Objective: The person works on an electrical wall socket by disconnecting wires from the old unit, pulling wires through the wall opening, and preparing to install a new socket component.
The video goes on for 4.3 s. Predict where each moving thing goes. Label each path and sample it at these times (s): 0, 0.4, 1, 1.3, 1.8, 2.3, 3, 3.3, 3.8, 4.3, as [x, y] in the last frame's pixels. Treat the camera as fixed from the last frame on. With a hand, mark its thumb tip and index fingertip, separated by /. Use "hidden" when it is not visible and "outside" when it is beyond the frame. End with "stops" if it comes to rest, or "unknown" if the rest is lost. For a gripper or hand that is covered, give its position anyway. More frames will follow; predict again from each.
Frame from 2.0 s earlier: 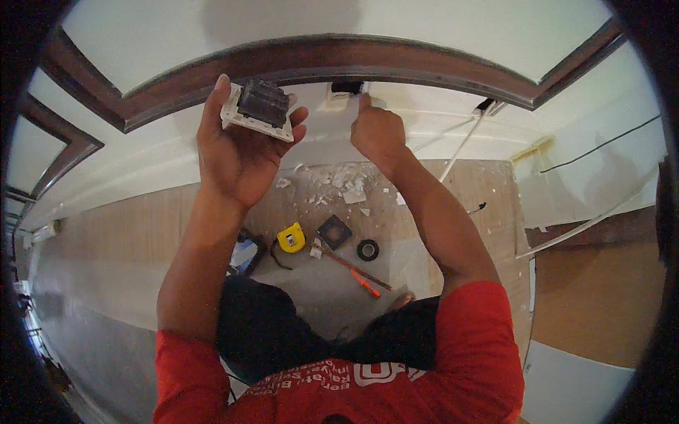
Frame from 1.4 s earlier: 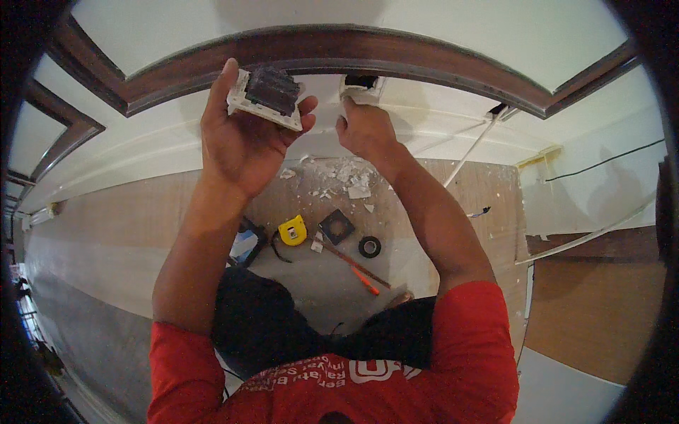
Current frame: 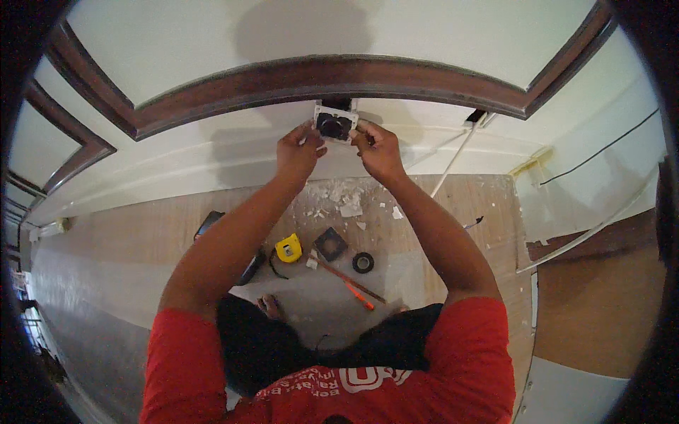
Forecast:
white and black electrical socket module: [334, 125] [340, 114] stops
right hand: [353, 133]/[353, 128] [358, 119]/[361, 112] [356, 120]/[361, 114] [359, 117]/[362, 112] [356, 111]/[361, 112] [355, 109]/[360, 115] [355, 110]/[359, 116] [356, 117]/[360, 115] stops

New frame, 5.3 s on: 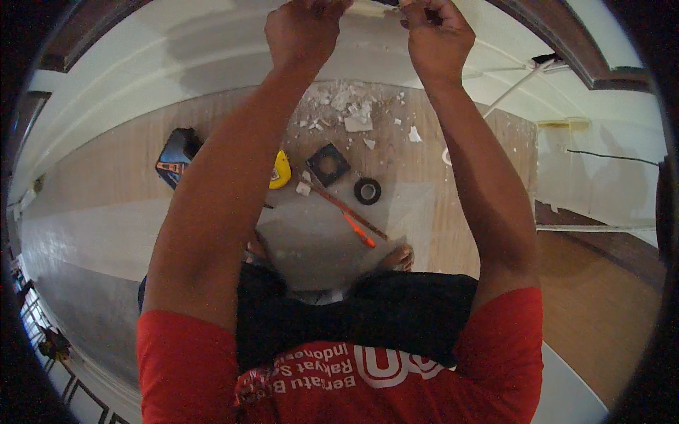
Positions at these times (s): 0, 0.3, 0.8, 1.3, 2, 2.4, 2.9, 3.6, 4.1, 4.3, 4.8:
left hand: [344, 5]/[324, 10] [347, 6]/[332, 11] outside/[342, 1] outside outside outside outside outside outside outside outside

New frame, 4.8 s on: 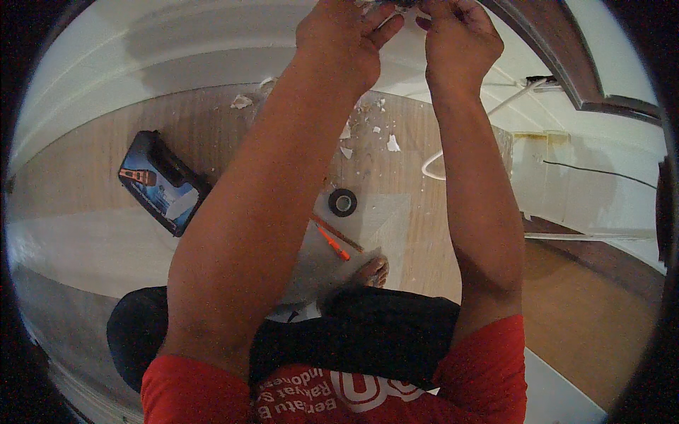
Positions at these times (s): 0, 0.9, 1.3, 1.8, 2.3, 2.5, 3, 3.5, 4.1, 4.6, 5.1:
white and black electrical socket module: [393, 2] [347, 63] [252, 151] [246, 126] [235, 149] [229, 154] [236, 162] [245, 165] [251, 171] [257, 171] [249, 169]
rusty orange hacksaw blade: [329, 228] [327, 221] [332, 214] [435, 159] [470, 143] [442, 125] [443, 114] [445, 101] [445, 97] [470, 148] [453, 160]
left hand: outside [354, 26]/[369, 56] [264, 168]/[268, 129] [257, 90]/[266, 106] [245, 141]/[252, 121] [243, 132]/[247, 129] [242, 142]/[246, 140] [261, 143]/[259, 146] [263, 154]/[266, 154] [275, 159]/[276, 151] [268, 148]/[273, 149]
right hand: outside [323, 218]/[334, 208] [305, 218]/[307, 213] [396, 109]/[385, 92] [437, 23]/[424, 21] [430, 13]/[423, 12] [434, 5]/[427, 8] outside/[429, 1] outside [445, 17]/[437, 18] [417, 24]/[400, 30]

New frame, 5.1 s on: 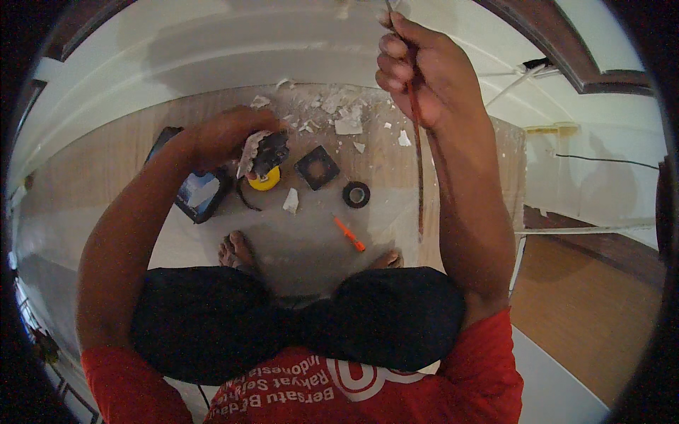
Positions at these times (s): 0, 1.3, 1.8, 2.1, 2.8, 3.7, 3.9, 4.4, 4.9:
rusty orange hacksaw blade: [415, 110] [357, 90] [354, 86] [354, 77] [347, 64] [357, 68] [371, 91] [394, 74] [384, 66]
left hand: [279, 134]/[285, 138] [268, 141]/[277, 143] [260, 163]/[272, 141] [269, 152]/[278, 138] [269, 145]/[277, 139] [255, 158]/[277, 136] [252, 159]/[274, 138] [262, 153]/[282, 139] [273, 149]/[287, 137]
right hand: [397, 18]/[383, 25] [354, 4]/[344, 6] outside outside outside outside outside/[353, 1] outside outside

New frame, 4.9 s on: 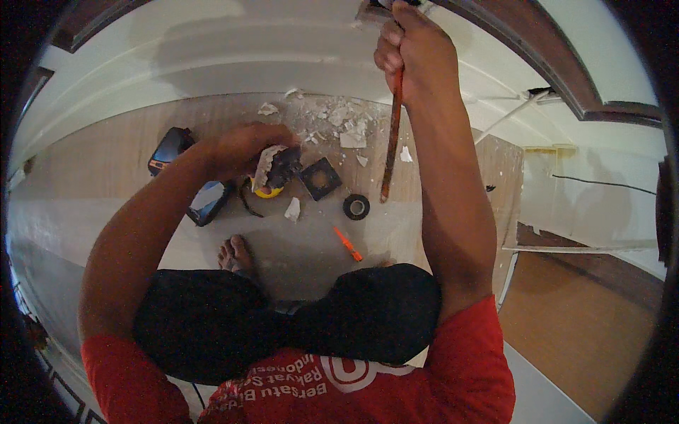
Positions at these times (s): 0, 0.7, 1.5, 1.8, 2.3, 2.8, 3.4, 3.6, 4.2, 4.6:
white and black electrical socket module: [277, 167] [294, 167] [283, 169] [281, 172] [285, 173] [282, 172] [286, 172] stops
rusty orange hacksaw blade: [398, 90] [405, 84] [404, 109] [409, 97] [412, 88] [421, 88] [427, 93] [425, 92] [427, 89] [422, 92]
left hand: [283, 163]/[296, 151] [308, 160]/[311, 158] [290, 176]/[304, 152] [294, 158]/[300, 157] [298, 165]/[302, 163] [286, 175]/[301, 157] [298, 157]/[304, 160] [296, 162]/[307, 161] [292, 179]/[307, 161] [298, 163]/[301, 163]
right hand: [399, 5]/[386, 5] outside/[373, 0] [394, 16]/[379, 23] [398, 5]/[383, 12] [398, 6]/[384, 11] [413, 13]/[398, 16] [404, 12]/[391, 15] [403, 8]/[389, 12] [410, 11]/[395, 14] [414, 11]/[400, 15]

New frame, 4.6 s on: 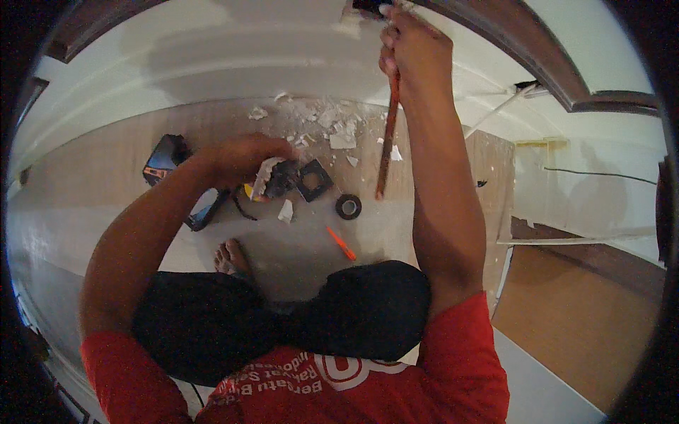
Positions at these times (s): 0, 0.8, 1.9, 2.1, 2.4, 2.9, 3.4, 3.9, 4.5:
white and black electrical socket module: [276, 178] [278, 176] [283, 183] [280, 182] [277, 176] [281, 175] [302, 181] [300, 176] [323, 98]
rusty orange hacksaw blade: [395, 89] [404, 87] [406, 91] [409, 95] [382, 129] [336, 234] stops
left hand: [285, 165]/[289, 165] [288, 176]/[295, 165] [293, 178]/[297, 169] [297, 166]/[297, 172] [286, 173]/[293, 164] [304, 157]/[305, 169] [302, 183]/[320, 173] [310, 170]/[314, 168] [318, 66]/[340, 81]
right hand: [392, 10]/[378, 14] [394, 13]/[381, 17] [387, 11]/[376, 14] [394, 14]/[381, 18] [354, 83]/[349, 97] [347, 101]/[351, 88] [319, 27]/[340, 9] [352, 29]/[359, 14] [360, 81]/[367, 73]

